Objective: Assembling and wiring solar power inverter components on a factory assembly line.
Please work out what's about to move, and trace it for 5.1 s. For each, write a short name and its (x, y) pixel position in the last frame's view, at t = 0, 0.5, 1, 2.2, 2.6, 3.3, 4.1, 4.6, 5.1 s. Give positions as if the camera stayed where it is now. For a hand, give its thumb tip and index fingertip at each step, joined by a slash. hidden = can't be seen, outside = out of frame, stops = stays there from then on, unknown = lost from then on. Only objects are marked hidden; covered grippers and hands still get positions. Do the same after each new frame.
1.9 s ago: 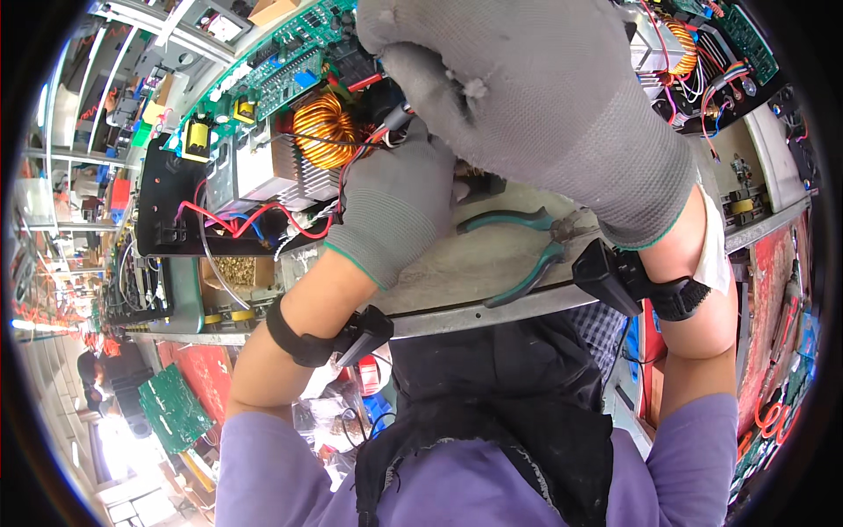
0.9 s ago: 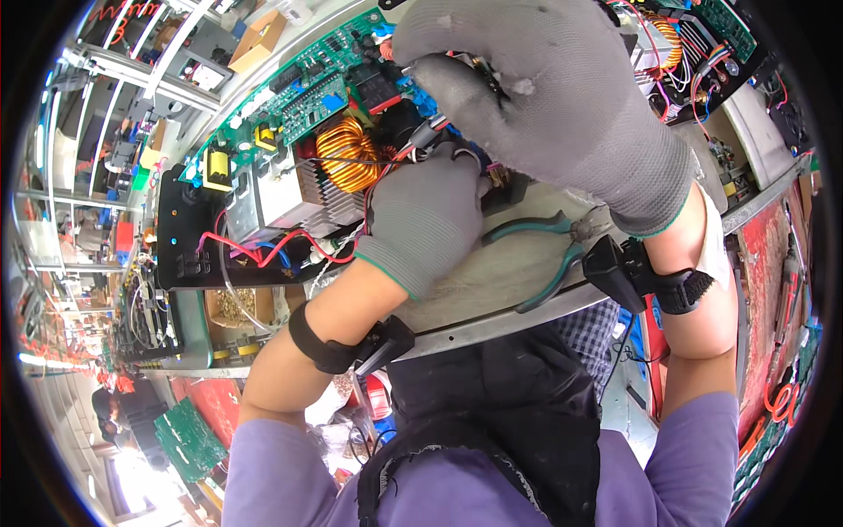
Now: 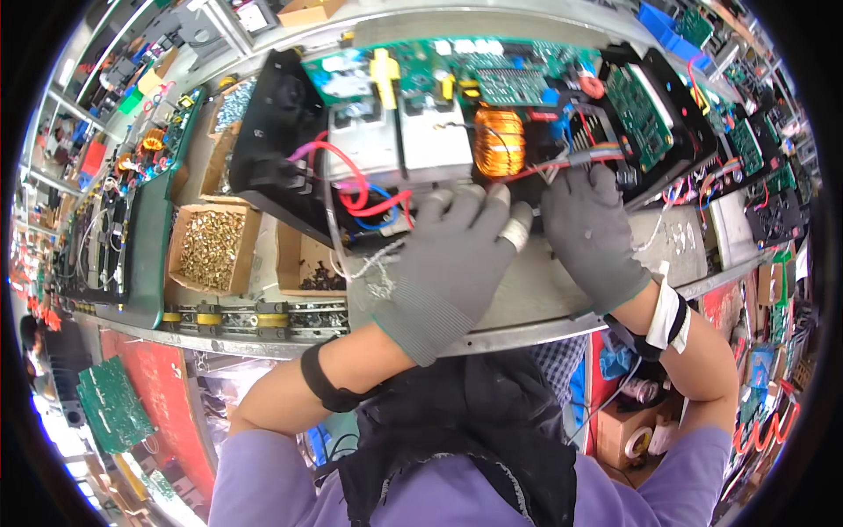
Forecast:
open black inverter chassis with copper coil: (468, 138) (490, 139) (507, 139) (470, 148) stops
green-handled needle-nose pliers: (598, 298) (598, 298) (598, 298) (601, 253) (622, 322) (607, 237) (592, 208) (591, 238) (587, 200)
left hand: (498, 250)/(520, 206) (514, 240)/(531, 202) (529, 240)/(532, 219) (515, 348)/(517, 301) (587, 365)/(579, 341) (538, 227)/(541, 209) (541, 224)/(538, 214) (540, 222)/(539, 209) (543, 210)/(535, 195)
right hand: (560, 204)/(561, 195) (573, 207)/(571, 206) (580, 205)/(574, 196) (605, 307)/(600, 291) (662, 378)/(638, 326) (602, 306)/(590, 287) (618, 201)/(596, 185) (611, 274)/(605, 281) (617, 188)/(596, 179)

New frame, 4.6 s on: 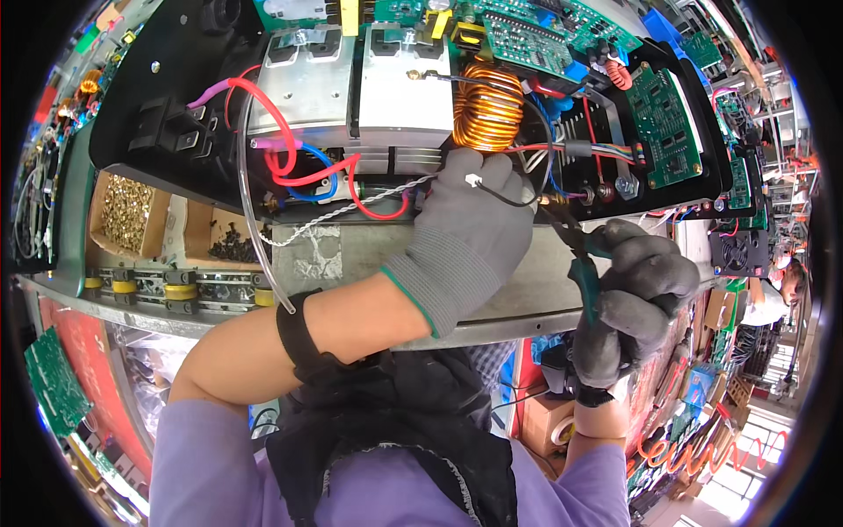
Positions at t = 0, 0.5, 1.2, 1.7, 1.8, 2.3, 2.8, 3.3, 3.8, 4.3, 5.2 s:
green-handled needle-nose pliers: (582, 257) (584, 209) (583, 230) (587, 222) (589, 235) (564, 202) (578, 199) (576, 225) (552, 238) (461, 256) (432, 205)
left hand: (508, 208)/(509, 192) (514, 195)/(508, 176) (510, 209)/(508, 195) (518, 201)/(514, 189) (521, 202)/(516, 189) (508, 202)/(508, 187) (512, 195)/(501, 180) (504, 206)/(506, 184) (490, 197)/(487, 180) (444, 203)/(449, 180) (430, 199)/(438, 174)
right hand: (591, 297)/(583, 304) (619, 200)/(597, 183) (606, 225)/(593, 194) (620, 209)/(591, 186) (609, 249)/(590, 225) (610, 193)/(587, 153) (617, 178)/(586, 154) (614, 214)/(581, 187) (595, 251)/(561, 222) (488, 334)/(470, 321) (513, 167)/(497, 135)

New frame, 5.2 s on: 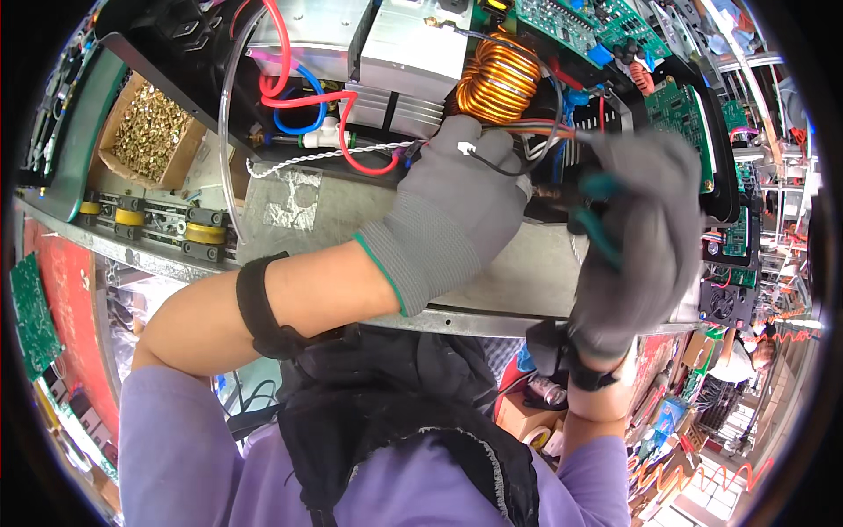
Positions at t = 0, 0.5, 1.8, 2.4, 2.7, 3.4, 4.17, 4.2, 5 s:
green-handled needle-nose pliers: (586, 208) (577, 184) (666, 241) (654, 244) (656, 249) (656, 239) (647, 244) (651, 236) (656, 222)
left hand: (500, 193)/(511, 172) (493, 193)/(505, 172) (451, 307)/(434, 274) (577, 214)/(583, 197) (570, 218)/(578, 204) (577, 228)/(576, 210) (577, 230)/(570, 216) (579, 230)/(571, 217) (583, 222)/(578, 209)
right hand: (611, 191)/(609, 162) (596, 148)/(583, 130) (671, 270)/(662, 251) (664, 267)/(657, 260) (659, 282)/(660, 280) (668, 251)/(664, 241) (673, 263)/(659, 248) (683, 255)/(666, 239) (690, 221)/(681, 193)

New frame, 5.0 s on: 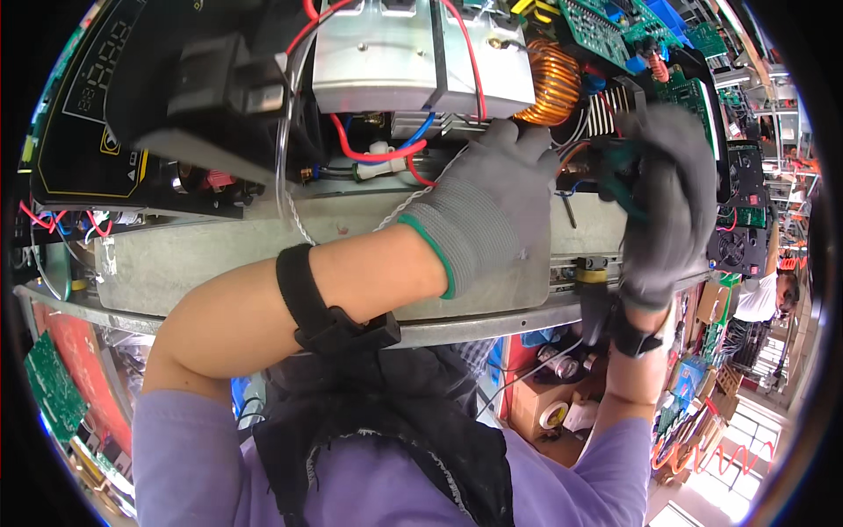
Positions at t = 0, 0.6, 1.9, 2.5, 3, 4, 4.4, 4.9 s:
green-handled needle-nose pliers: (614, 178) (611, 181) (584, 213) (581, 212) (598, 157) (599, 218) (597, 216) (611, 184)
right hand: (662, 168)/(641, 133) (657, 168)/(639, 136) (614, 259)/(635, 231) (611, 268)/(637, 242) (637, 114)/(608, 104) (635, 246)/(633, 223) (628, 250)/(632, 226) (660, 186)/(642, 145)

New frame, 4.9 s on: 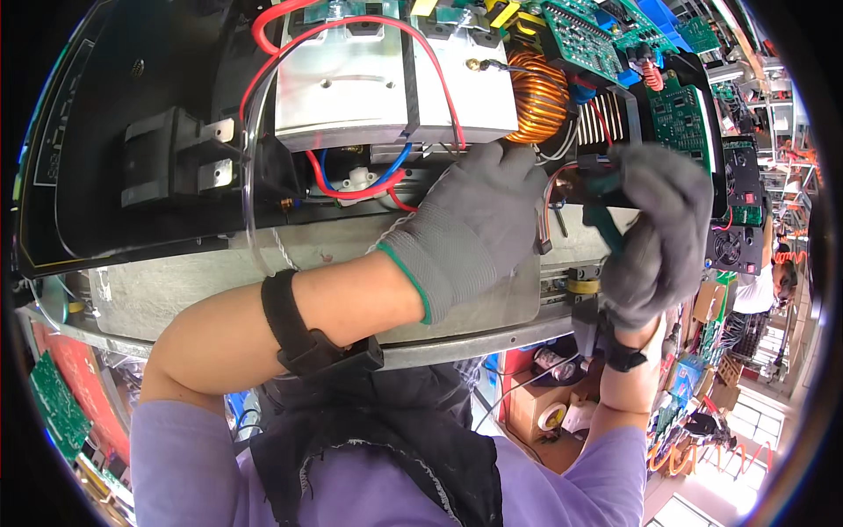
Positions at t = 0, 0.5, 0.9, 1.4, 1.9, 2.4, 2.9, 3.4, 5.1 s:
open black inverter chassis with looped red wire: (477, 105) (462, 97) (467, 92) (558, 87) (701, 174) stops
open black inverter chassis with yellow-trimmed display: (46, 171) (46, 171) (46, 171) (46, 171) (88, 187) (131, 160) (411, 114) stops
green-handled needle-nose pliers: (599, 204) (673, 235) (647, 352) (642, 352) (437, 289) (410, 294) (517, 269) (532, 268) (641, 255)
red and silver pneumatic screwdriver: hidden hidden hidden hidden hidden hidden hidden (677, 384) (495, 424)
left hand: (519, 212)/(510, 201) (538, 192)/(531, 178) (558, 181)/(553, 171) (603, 217)/(604, 203) (259, 233)/(243, 205) (316, 216)/(296, 203) (363, 360)/(357, 335) (99, 197)/(97, 179) (115, 214)/(116, 206)
right hand: (652, 205)/(633, 163) (732, 256)/(737, 215) (686, 378)/(700, 369) (682, 367)/(699, 355) (517, 270)/(535, 231) (407, 324)/(439, 278) (524, 279)/(535, 261) (507, 290)/(526, 260) (540, 433)/(503, 369)

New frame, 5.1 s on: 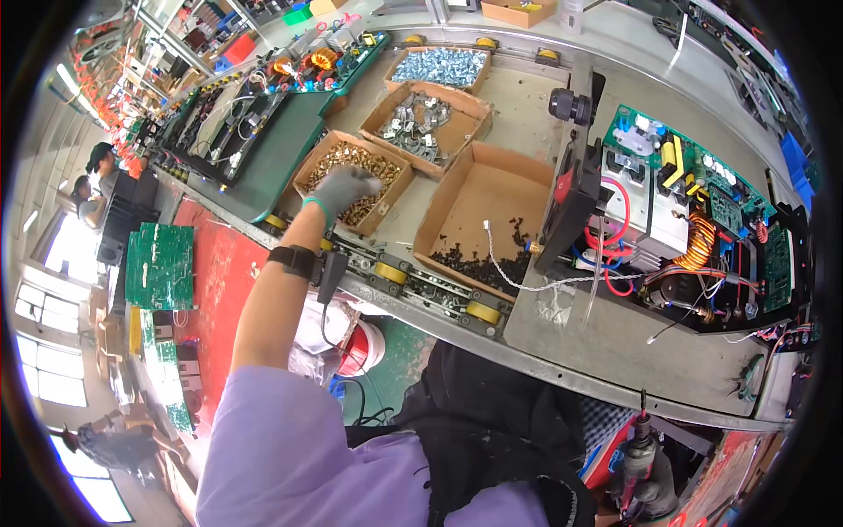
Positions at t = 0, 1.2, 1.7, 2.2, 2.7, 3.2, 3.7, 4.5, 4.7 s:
red and silver pneumatic screwdriver: (637, 458) (622, 435) (651, 441) (723, 391) (732, 372) (742, 357) (752, 349) (765, 348) (769, 358)
small brass screw: hidden (588, 359) (630, 354) (720, 288) (730, 268) hidden hidden hidden hidden
left hand: (372, 185)/(369, 180) (571, 356)/(587, 349) (634, 381)/(647, 348) (727, 221)/(738, 171) (721, 201)/(731, 164) (735, 217)/(760, 192) (742, 225)/(772, 192) (744, 230)/(763, 193) (771, 190)/(758, 142)
right hand: (645, 493)/(630, 447) (581, 470)/(618, 421) (609, 475)/(638, 422) (691, 416)/(678, 381) (704, 397)/(686, 365) (724, 354)/(687, 364) (731, 340)/(695, 359) (728, 323)/(703, 339) (726, 350)/(708, 346)

